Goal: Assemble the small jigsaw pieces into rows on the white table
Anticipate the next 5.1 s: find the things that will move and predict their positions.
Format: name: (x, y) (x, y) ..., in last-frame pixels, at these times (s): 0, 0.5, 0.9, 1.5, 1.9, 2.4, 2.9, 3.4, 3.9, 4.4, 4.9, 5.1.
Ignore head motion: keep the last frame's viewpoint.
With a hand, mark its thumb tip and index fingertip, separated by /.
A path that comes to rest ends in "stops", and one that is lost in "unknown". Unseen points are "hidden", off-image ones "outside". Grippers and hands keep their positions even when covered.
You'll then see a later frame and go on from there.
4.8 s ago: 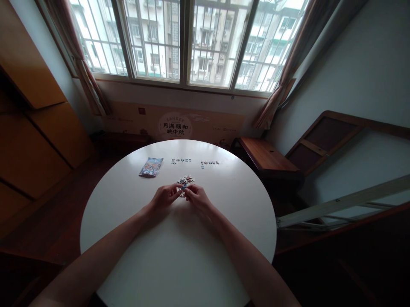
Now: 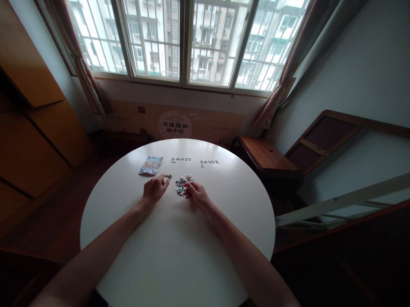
small blue jigsaw piece: (169, 177) (167, 181) (169, 180) (173, 170) (176, 165) stops
left hand: (169, 181)/(168, 177) (166, 183)/(166, 180) (171, 184)/(171, 182) (173, 176)/(175, 173) (176, 172)/(178, 169) (176, 170)/(179, 164) (178, 169)/(180, 164) (176, 172)/(178, 172) (175, 182)/(178, 182) (178, 187)/(181, 186) stops
right hand: (187, 183)/(184, 187) (186, 184)/(183, 190) (185, 184)/(183, 190) (184, 186)/(182, 190) (182, 188)/(183, 190) (182, 188)/(182, 191) (183, 189)/(182, 191) (183, 188)/(183, 191) (194, 182)/(192, 184) (190, 190)/(190, 184) (189, 191)/(188, 185) (189, 191)/(190, 188)

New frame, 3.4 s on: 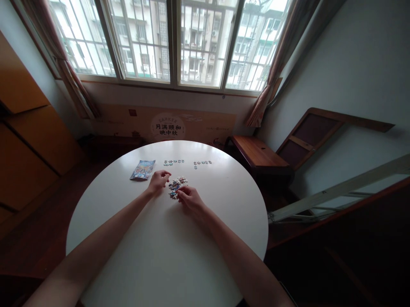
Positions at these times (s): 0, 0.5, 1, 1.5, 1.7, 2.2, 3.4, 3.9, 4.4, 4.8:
left hand: (169, 175)/(171, 175) (168, 185)/(171, 185) (171, 190)/(175, 188) (172, 191)/(176, 189) (172, 191)/(176, 189) (172, 191)/(176, 190) (173, 192)/(177, 190) (174, 195)/(178, 193) (177, 195)/(178, 192) (177, 193)/(178, 190)
right hand: (176, 191)/(176, 194) (187, 184)/(185, 186) (184, 192)/(183, 186) (183, 193)/(182, 187) (183, 194)/(184, 190) (182, 194)/(184, 189) (183, 194)/(183, 191) (183, 194)/(184, 192) (180, 194)/(181, 191) (180, 194)/(181, 191)

